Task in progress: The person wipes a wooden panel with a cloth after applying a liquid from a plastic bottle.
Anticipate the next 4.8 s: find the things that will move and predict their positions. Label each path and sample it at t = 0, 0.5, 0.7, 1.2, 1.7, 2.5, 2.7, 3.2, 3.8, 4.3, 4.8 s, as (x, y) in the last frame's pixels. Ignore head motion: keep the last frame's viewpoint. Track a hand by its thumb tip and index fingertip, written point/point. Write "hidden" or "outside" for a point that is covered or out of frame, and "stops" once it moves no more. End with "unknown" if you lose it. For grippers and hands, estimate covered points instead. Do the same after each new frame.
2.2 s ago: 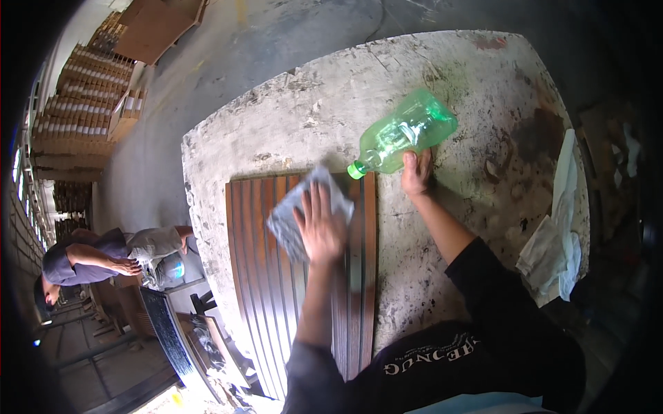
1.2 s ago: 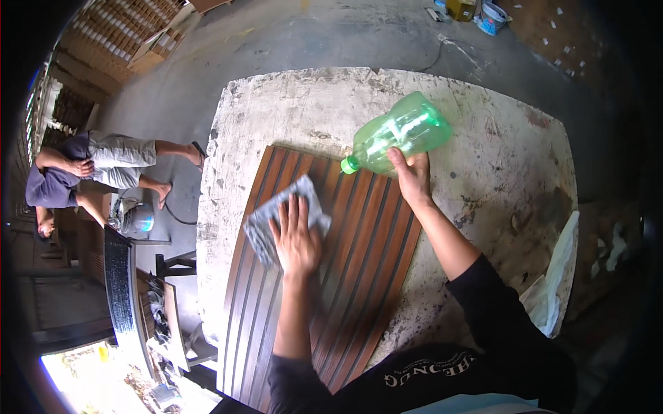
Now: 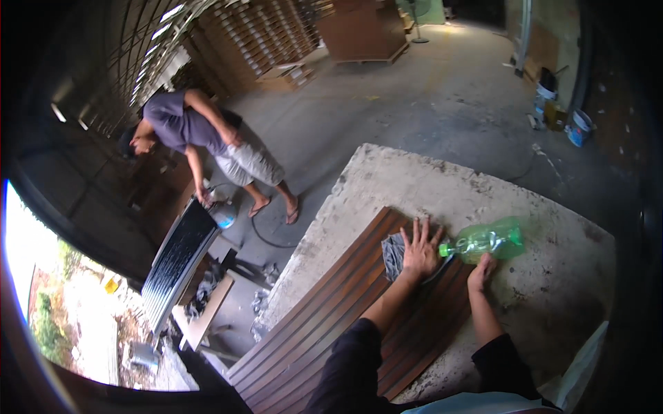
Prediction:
grey wiping cloth: (408, 256) (384, 272) (372, 238) (352, 230) (362, 240) (365, 333) (381, 273) (329, 334) (321, 348) (320, 349) (358, 263)
green plastic bottle: (487, 241) (478, 246) (471, 245) (462, 242) (471, 240) (475, 241) (474, 248) (478, 230) (386, 210) (363, 203) (500, 249)
left hand: (434, 255)/(433, 233) (409, 271)/(403, 246) (399, 234)/(387, 215) (379, 225)/(364, 207) (390, 236)/(378, 216) (374, 340)/(362, 322) (406, 276)/(395, 252) (350, 334)/(336, 311) (344, 346)/(325, 327) (345, 345)/(325, 326) (381, 266)/(371, 240)
right hand: (480, 253)/(485, 253) (463, 258)/(475, 254) (459, 256)/(473, 249) (458, 257)/(459, 257) (471, 253)/(481, 248) (450, 252)/(469, 244) (450, 258)/(470, 249) (461, 244)/(469, 235) (392, 221)/(399, 207) (363, 224)/(376, 199) (502, 257)/(491, 253)

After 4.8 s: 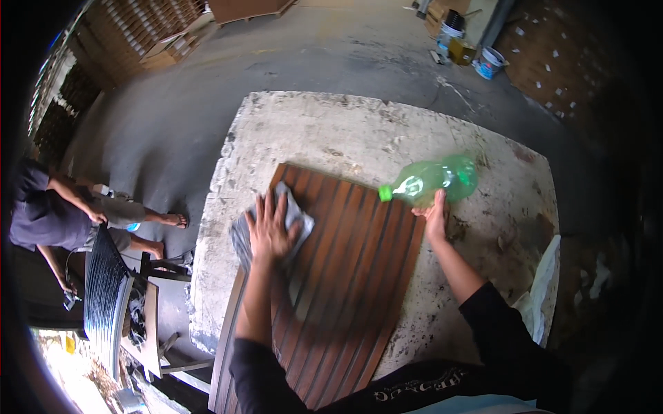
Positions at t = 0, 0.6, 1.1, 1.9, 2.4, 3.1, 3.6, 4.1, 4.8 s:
grey wiping cloth: (271, 227) (322, 211) (284, 204) (273, 377) (269, 394) (448, 287) (408, 331) (381, 346) (162, 289)
green plastic bottle: (433, 180) (424, 192) (422, 191) (510, 233) stops
grooved brown wooden panel: (321, 290) (321, 290) (321, 290) (321, 290) (321, 290) (295, 326) (283, 353) (261, 358) (316, 329)
left hand: (299, 224)/(279, 196) (349, 214)/(340, 184) (310, 197)/(288, 174) (291, 366)/(260, 355) (282, 386)/(251, 377) (466, 301)/(483, 257) (437, 318)/(432, 310) (419, 338)/(411, 322) (150, 282)/(152, 265)
right hand: (436, 188)/(420, 185) (424, 210)/(418, 199) (415, 209)/(414, 201) (461, 223)/(442, 217) (397, 216)/(408, 202) (455, 329)/(446, 293) (427, 355)/(426, 342) (402, 378)/(401, 357) (427, 306)/(424, 295)

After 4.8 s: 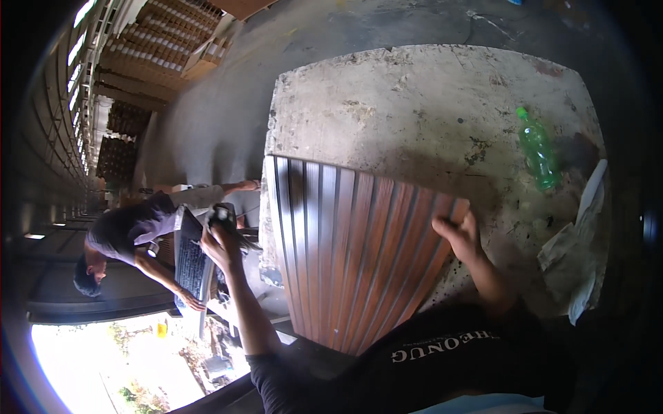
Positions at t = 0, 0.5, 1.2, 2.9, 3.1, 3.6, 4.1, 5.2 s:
grey wiping cloth: (225, 228) (341, 295) (373, 142) (380, 282) (364, 312) (364, 306) (364, 299) (368, 295)
grooved brown wooden panel: (352, 254) (360, 207) stops
left hand: (214, 222)/(218, 214) (367, 301)/(353, 278) (395, 156)/(390, 129) (408, 283)/(401, 256) (387, 319)/(376, 298) unknown
right hand: (434, 222)/(433, 212) (426, 109)/(444, 82) (437, 135)/(445, 111) (427, 130)/(434, 114) (439, 152)/(443, 135) (476, 334)/(478, 329) (453, 374)/(450, 371) (521, 384)/(522, 381)

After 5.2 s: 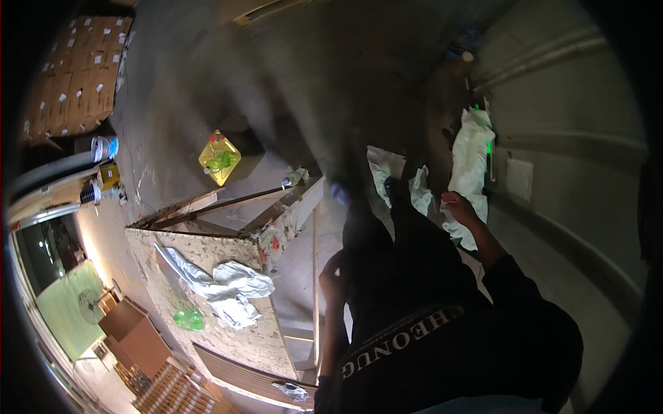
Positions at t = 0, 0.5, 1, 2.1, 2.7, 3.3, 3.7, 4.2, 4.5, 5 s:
clear bottle with blue cap and white handle: (294, 178) (294, 178) (301, 183) (294, 123) (187, 299) (194, 298) (188, 297) (198, 264) (194, 262) (213, 332)
left hand: (344, 258)/(342, 249) (302, 172)/(299, 174) (297, 200)/(295, 195) (202, 191)/(200, 193) (138, 361)/(123, 357) (151, 329)/(142, 326) (143, 324)/(139, 316) (207, 322)/(203, 329) (274, 363)/(272, 368) (284, 373)/(286, 383)
right hand: (445, 204)/(444, 196) (462, 239)/(466, 233) (460, 231)/(465, 234) (342, 94)/(312, 114) (206, 270)/(199, 279) (215, 284)/(221, 283) (202, 304)/(177, 273) (215, 289)/(194, 274) (212, 281)/(195, 279) (225, 347)/(209, 343)

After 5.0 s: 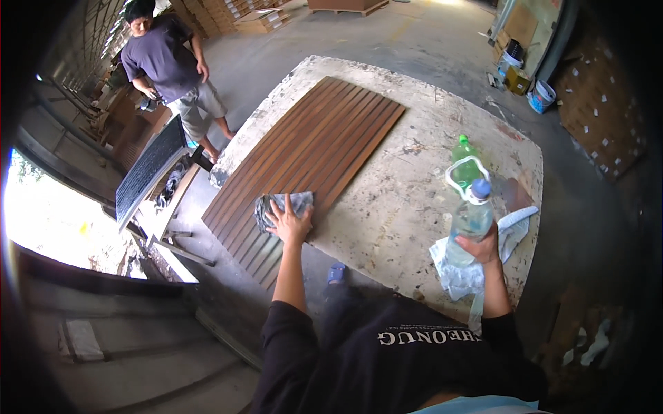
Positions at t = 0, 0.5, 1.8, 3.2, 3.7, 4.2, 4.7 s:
grey wiping cloth: (282, 211) (268, 201) (279, 199) (252, 198) (252, 184) (313, 165) (308, 180)
clear bottle with blue cap and white handle: (469, 226) (416, 214) (369, 216) (363, 213) (377, 214) (432, 177) (443, 156)
left hand: (311, 211)/(288, 197) (283, 213)/(275, 196) (288, 206)/(293, 197) (255, 208)/(248, 195) (243, 188)/(252, 192) (318, 190)/(324, 170) (321, 208)/(325, 184)
right hand: (458, 240)/(466, 213) (400, 224)/(418, 203) (379, 234)/(383, 204) (377, 228)/(382, 202) (393, 231)/(396, 205) (422, 189)/(441, 165) (425, 160)/(454, 150)

